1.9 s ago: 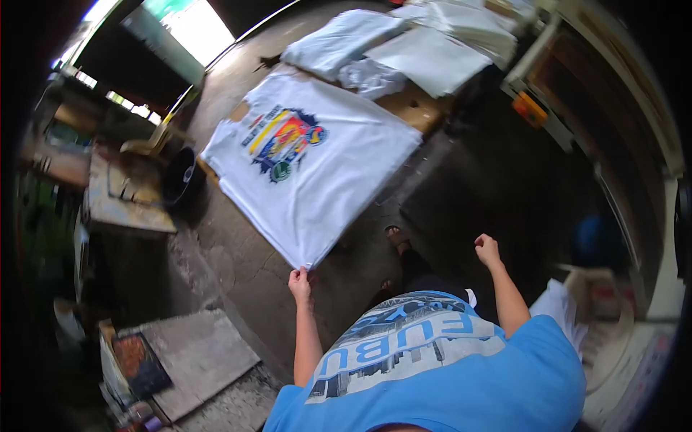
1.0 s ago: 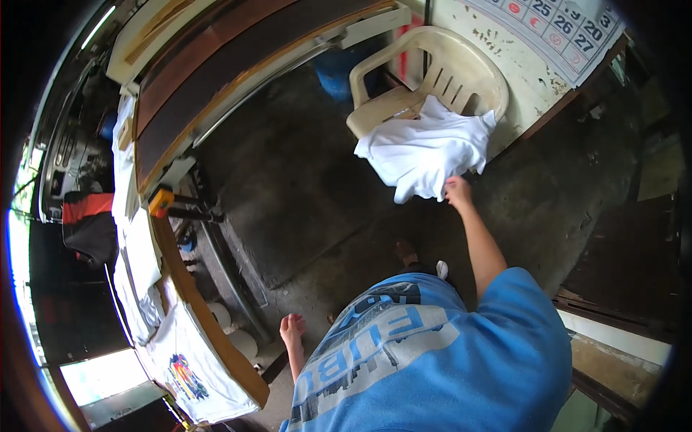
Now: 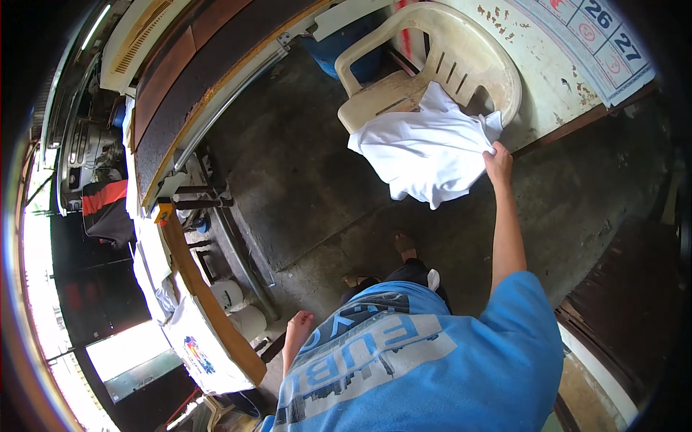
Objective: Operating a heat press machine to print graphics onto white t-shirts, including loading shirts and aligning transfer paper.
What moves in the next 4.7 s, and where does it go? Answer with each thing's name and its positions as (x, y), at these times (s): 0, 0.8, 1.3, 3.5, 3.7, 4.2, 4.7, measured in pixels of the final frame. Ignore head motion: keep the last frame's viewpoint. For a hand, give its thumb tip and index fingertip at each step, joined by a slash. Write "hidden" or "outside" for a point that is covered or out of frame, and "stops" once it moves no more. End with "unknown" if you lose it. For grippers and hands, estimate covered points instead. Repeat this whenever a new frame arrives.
white t-shirt panel: (427, 149) (371, 243) (345, 240) (214, 245) (178, 212) (165, 228) (207, 127)
white t-shirt panel: (438, 151) (373, 232) (314, 192) (386, 75) (278, 15) (257, 8) (257, 8)
left hand: (310, 315)/(310, 314) (340, 259)/(333, 249) (268, 260)/(282, 252) (134, 262)/(133, 255) (99, 247)/(99, 242) (82, 259)/(79, 260) (119, 173)/(116, 171)
right hand: (483, 153)/(491, 150) (337, 236)/(325, 244) (263, 255)/(230, 256) outside (177, 5)/outside (135, 179)/(133, 181) (182, 77)/(189, 75)

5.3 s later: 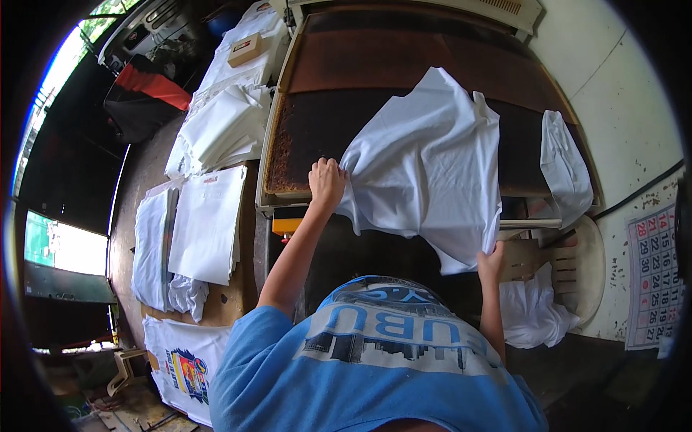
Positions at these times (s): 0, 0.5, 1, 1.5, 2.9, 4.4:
white t-shirt panel: (427, 167) (423, 173) (365, 68) (370, 59) (368, 64) (429, 76)
left hand: (346, 171)/(336, 169) (242, 95)/(254, 81) (127, 34)/(140, 10) outside (285, 119)/(286, 112) (462, 220)/(463, 213)
right hand: (483, 251)/(491, 245) (588, 221)/(581, 204) (631, 96)/(621, 80) outside (476, 117)/(479, 122) (550, 241)/(552, 239)

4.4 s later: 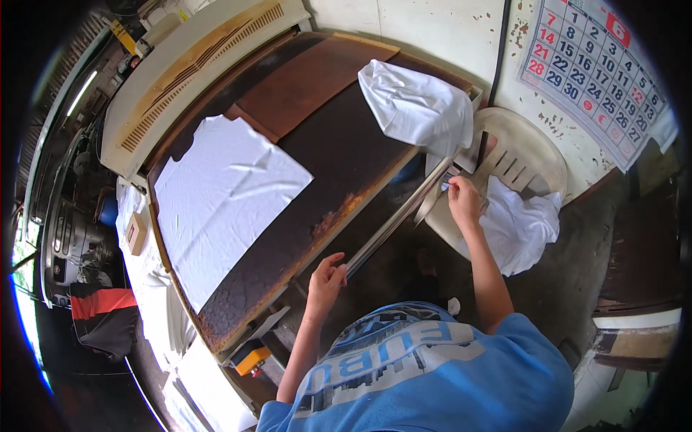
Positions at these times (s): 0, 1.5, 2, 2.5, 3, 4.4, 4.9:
white t-shirt panel: (416, 106) (418, 46) (429, 48) (450, 60) (383, 103) (328, 85) (274, 30)
left hand: (343, 265)/(342, 255) (305, 37)/(313, 37) (359, 123)/(362, 127) (373, 131)/(380, 126) (260, 158)/(255, 167) (169, 83)/(173, 85) (180, 69)/(185, 71)
right hand: (452, 184)/(452, 180) (492, 27)/(486, 24) outside outside (443, 42)/(437, 44) outside outside

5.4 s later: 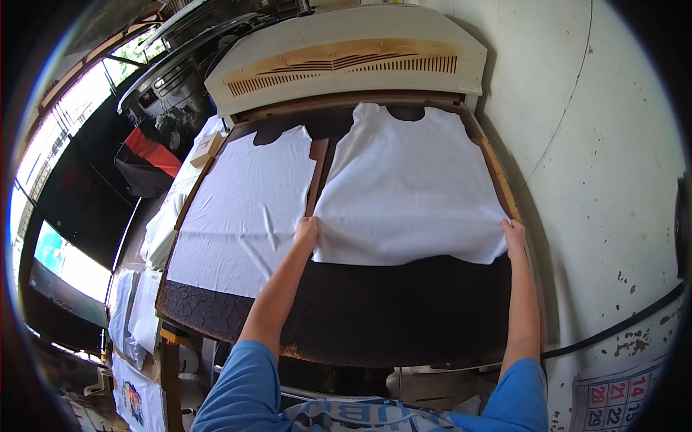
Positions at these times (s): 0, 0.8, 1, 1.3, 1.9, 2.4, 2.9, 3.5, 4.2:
white t-shirt panel: (409, 189) (417, 219) (409, 217) (406, 210) stops
printed transfer paper sheet: (144, 308) (144, 308) (144, 308) (144, 308) (144, 308) (144, 308) (150, 308) (134, 310) (142, 228)
left hand: (315, 216)/(318, 221) (318, 279)/(320, 273) (313, 291)/(313, 284) (267, 322)/(265, 315) (180, 421)/(178, 416) (161, 370)/(161, 367) (156, 346)/(155, 352) (135, 337)/(134, 332) (124, 261)/(124, 252)
right hand: (502, 221)/(504, 229) (522, 271)/(527, 279) (526, 276)/(529, 276) (492, 278)/(494, 276) (309, 274)/(315, 274) (277, 276)/(282, 275) (228, 275)/(233, 273) (142, 307)/(157, 316) (151, 231)/(157, 216)

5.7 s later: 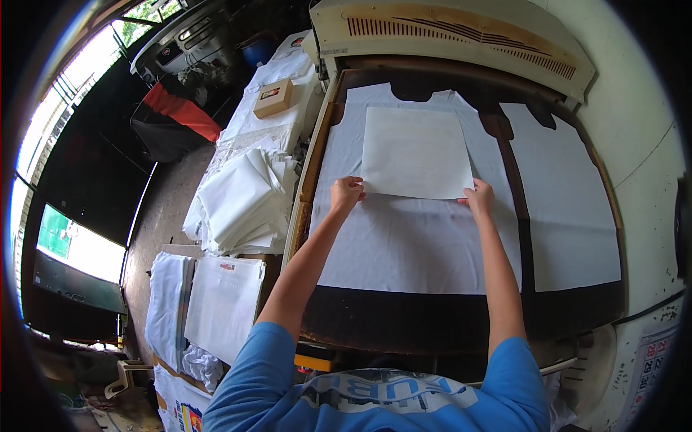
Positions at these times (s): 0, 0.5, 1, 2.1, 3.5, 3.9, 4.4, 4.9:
printed transfer paper sheet: (224, 305) (224, 305) (224, 305) (237, 301) (563, 409) (595, 321) (594, 177) (570, 185)
left hand: (360, 187)/(362, 181) (367, 201)/(364, 186) (363, 203)/(355, 186) (243, 356)/(240, 359) outside (599, 292)/(594, 288) (562, 219)/(558, 225) (545, 210)/(538, 203)
right hand: (467, 189)/(468, 180) (471, 195)/(475, 185) (464, 199)/(469, 188) (422, 317)/(421, 306) (601, 401)/(601, 387) (648, 302)/(648, 295) (616, 239)/(614, 236) (594, 222)/(591, 218)

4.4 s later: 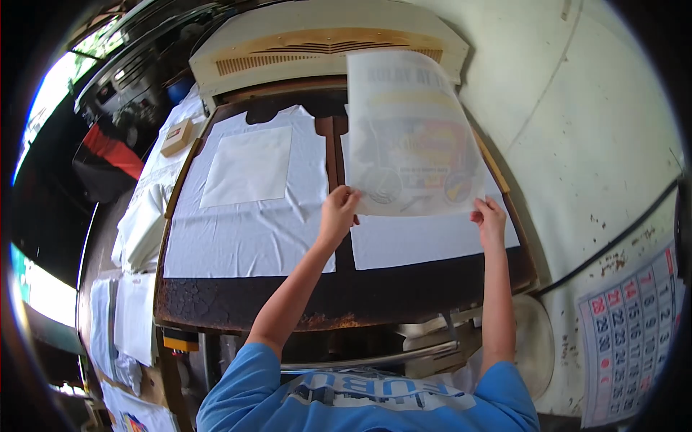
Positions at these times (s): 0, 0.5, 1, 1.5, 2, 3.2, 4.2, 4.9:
printed transfer paper sheet: (411, 138) (423, 162) (423, 159) (420, 156) stops
heat press sliding tray with handle: (337, 216) (337, 216) (337, 216) (337, 216) (337, 216) (337, 216) (334, 202) (334, 186)
left hand: (357, 190)/(360, 198) (382, 192)/(376, 187) (386, 189)/(384, 181) (382, 187)/(380, 179) (391, 196)/(381, 183) (301, 347)/(302, 337) (286, 340)/(288, 335) (283, 323)/(281, 321)
right hand: (478, 199)/(476, 197) (466, 194)/(465, 190) (468, 188)/(469, 181) (464, 185)/(465, 176) (472, 189)/(466, 180) (448, 303)/(443, 295) (417, 324)/(414, 319) (393, 317)/(393, 315)

